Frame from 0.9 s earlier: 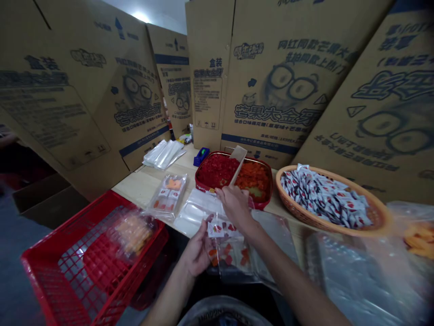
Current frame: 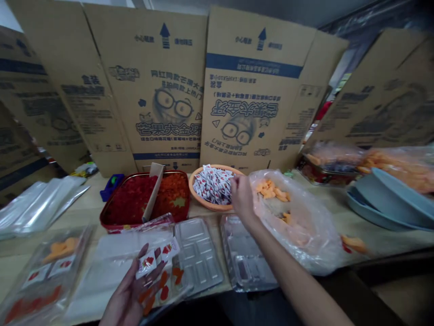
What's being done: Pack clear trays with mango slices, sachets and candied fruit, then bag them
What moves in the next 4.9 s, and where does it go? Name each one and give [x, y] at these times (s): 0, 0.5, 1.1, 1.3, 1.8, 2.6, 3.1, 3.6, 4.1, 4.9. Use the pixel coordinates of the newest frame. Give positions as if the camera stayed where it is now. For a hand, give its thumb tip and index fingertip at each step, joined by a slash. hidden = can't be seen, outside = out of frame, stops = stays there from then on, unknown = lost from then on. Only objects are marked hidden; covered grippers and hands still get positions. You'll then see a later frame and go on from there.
clear compartment tray: [161, 267] [222, 250] [248, 246] [247, 246] [238, 247] [210, 257] [142, 279] [135, 283] [153, 288] [151, 267]
clear tray lid: [199, 254] [199, 254] [199, 254] [199, 254] [199, 254] [199, 254] [199, 254] [192, 258] [156, 271] [151, 268]
mango slice: hidden [265, 190] [236, 214] [233, 219] [225, 220] [197, 228] [130, 253] [123, 257] [129, 252] [138, 244]
mango slice: hidden hidden hidden hidden hidden [207, 225] [145, 244] [138, 248] [142, 244] [150, 237]
left hand: [141, 263]/[146, 247] [209, 239]/[208, 232] [231, 232]/[231, 229] [230, 233]/[229, 229] [220, 236]/[224, 233] [191, 248]/[190, 239] [120, 283]/[123, 265] [111, 287]/[120, 268] [123, 279]/[145, 260] [126, 263]/[145, 250]
right hand: [233, 180]/[230, 180] [266, 193]/[266, 192] [237, 211]/[236, 208] [239, 207]/[238, 208] [259, 201]/[255, 201] [213, 220]/[208, 219] [185, 234]/[188, 219] [183, 221]/[189, 222] [119, 234]/[132, 231] [157, 239]/[159, 233]

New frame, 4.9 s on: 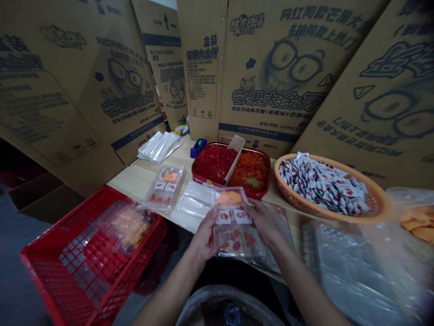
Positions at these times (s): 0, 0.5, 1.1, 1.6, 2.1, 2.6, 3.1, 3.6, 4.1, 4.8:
clear compartment tray: [233, 222] [237, 218] [249, 227] [274, 226] [284, 226] [288, 225] [306, 192] [309, 170] [334, 158] [325, 161]
clear tray lid: [233, 222] [237, 218] [249, 227] [274, 226] [283, 225] [287, 225] [305, 192] [307, 170] [331, 158] [322, 162]
mango slice: [224, 198] [230, 195] [242, 199] [269, 193] [282, 193] [290, 193] [333, 176] [338, 154] [369, 147] [353, 144]
mango slice: [235, 198] [242, 194] [255, 201] [283, 198] [299, 200] [308, 202] [349, 189] [354, 168] [383, 161] [372, 158]
clear plastic bag: [193, 206] [193, 206] [193, 206] [193, 206] [215, 214] [217, 207] [236, 207] [243, 222] [248, 202] [250, 208]
right hand: [242, 203]/[241, 199] [251, 204]/[255, 197] [260, 216]/[258, 209] [286, 216]/[283, 206] [300, 219]/[299, 210] [307, 219]/[307, 211] [334, 199]/[341, 191] [334, 177]/[341, 170] [357, 169]/[364, 163] [353, 172]/[357, 166]

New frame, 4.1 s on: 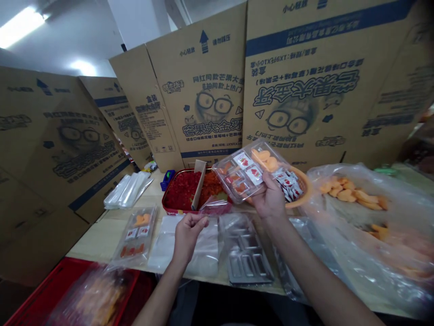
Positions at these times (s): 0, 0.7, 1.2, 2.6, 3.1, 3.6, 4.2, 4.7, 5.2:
clear compartment tray: [247, 169] [239, 174] [222, 201] [199, 283] [125, 242] [134, 235] stops
clear tray lid: [247, 169] [239, 174] [222, 201] [199, 283] [125, 242] [134, 235] stops
mango slice: [261, 157] [250, 158] [216, 178] [183, 258] [123, 221] hidden hidden hidden hidden
mango slice: [271, 164] [262, 165] [229, 179] [197, 259] [135, 219] hidden hidden hidden hidden
clear plastic bag: [214, 222] [215, 227] [215, 248] [190, 280] [124, 243] [134, 235] stops
left hand: [206, 219]/[203, 221] [203, 220]/[200, 225] [208, 228]/[209, 227] [175, 242]/[180, 234] [116, 208]/[119, 208] [126, 205]/[122, 203] [208, 260]/[216, 241] [235, 256]/[245, 243] [313, 315]/[296, 259]
right hand: [262, 173]/[264, 168] [256, 177]/[259, 171] [234, 191]/[233, 187] [196, 239]/[201, 243] [243, 205]/[243, 201] [284, 219]/[281, 214] [288, 219]/[285, 220] [289, 219]/[282, 219] unknown

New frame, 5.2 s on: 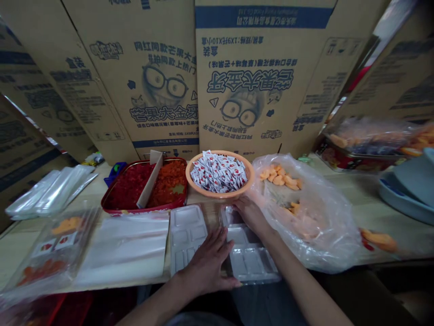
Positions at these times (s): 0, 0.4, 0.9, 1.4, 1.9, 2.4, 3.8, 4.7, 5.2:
clear compartment tray: [250, 244] [249, 246] [249, 247] [245, 244] [199, 232] [188, 229] [165, 225] [100, 234] [96, 223]
white and red sachet: hidden hidden hidden hidden hidden hidden [153, 223] [84, 239] [81, 226]
white and red sachet: hidden hidden hidden hidden hidden hidden [151, 210] [107, 221] [101, 210]
left hand: [237, 291]/[233, 242] [239, 291]/[234, 242] [240, 293]/[238, 244] [232, 242]/[216, 212] [201, 219]/[196, 208] [181, 221]/[180, 210] [146, 218]/[153, 212] [69, 245]/[75, 233] [67, 230]/[71, 223]

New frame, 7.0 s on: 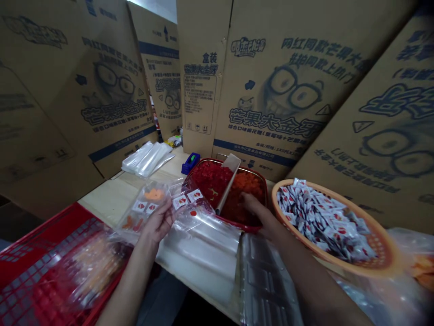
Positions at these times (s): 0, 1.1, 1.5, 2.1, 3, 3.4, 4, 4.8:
orange candied fruit pieces: hidden [189, 215] [183, 215] [187, 217] [188, 218] [188, 219] [188, 224] [188, 228]
right hand: [237, 202]/[240, 199] [190, 211]/[188, 210] [192, 204]/[193, 203] [206, 203]/[207, 202] [213, 209]/[208, 210] [213, 213]/[210, 215] [209, 220]/[208, 220] [189, 221]/[186, 222]

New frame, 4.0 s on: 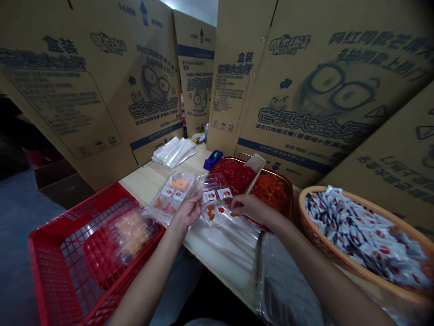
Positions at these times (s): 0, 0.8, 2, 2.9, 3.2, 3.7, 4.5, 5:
clear compartment tray: [218, 201] [212, 202] [214, 227] [219, 251] [224, 259] [214, 254] [281, 286] outside
white and red sachet: [210, 196] [208, 197] [203, 219] [208, 240] [214, 246] [205, 243] [266, 266] [360, 325]
white and red sachet: [224, 193] hidden [222, 218] [228, 242] [234, 249] [225, 244] [298, 281] outside
red candied fruit piece: [221, 209] hidden [214, 238] [220, 266] [224, 274] [215, 268] [281, 310] outside
orange candied fruit pieces: [211, 213] [211, 215] [201, 245] [204, 271] [208, 278] [199, 275] [258, 306] outside
clear tray lid: [288, 283] [288, 283] [288, 283] [284, 289] [299, 307] [294, 297] outside outside
left hand: [202, 192]/[205, 189] [202, 193]/[204, 190] [195, 217]/[199, 209] [201, 237]/[204, 227] [205, 241]/[210, 230] [198, 239]/[203, 226] [261, 259]/[264, 245] [355, 310]/[346, 290]
right hand: [232, 211]/[231, 211] [215, 208]/[211, 209] [282, 240]/[279, 236] [290, 242]/[287, 237] [295, 232]/[288, 241] [276, 220]/[275, 228] outside outside

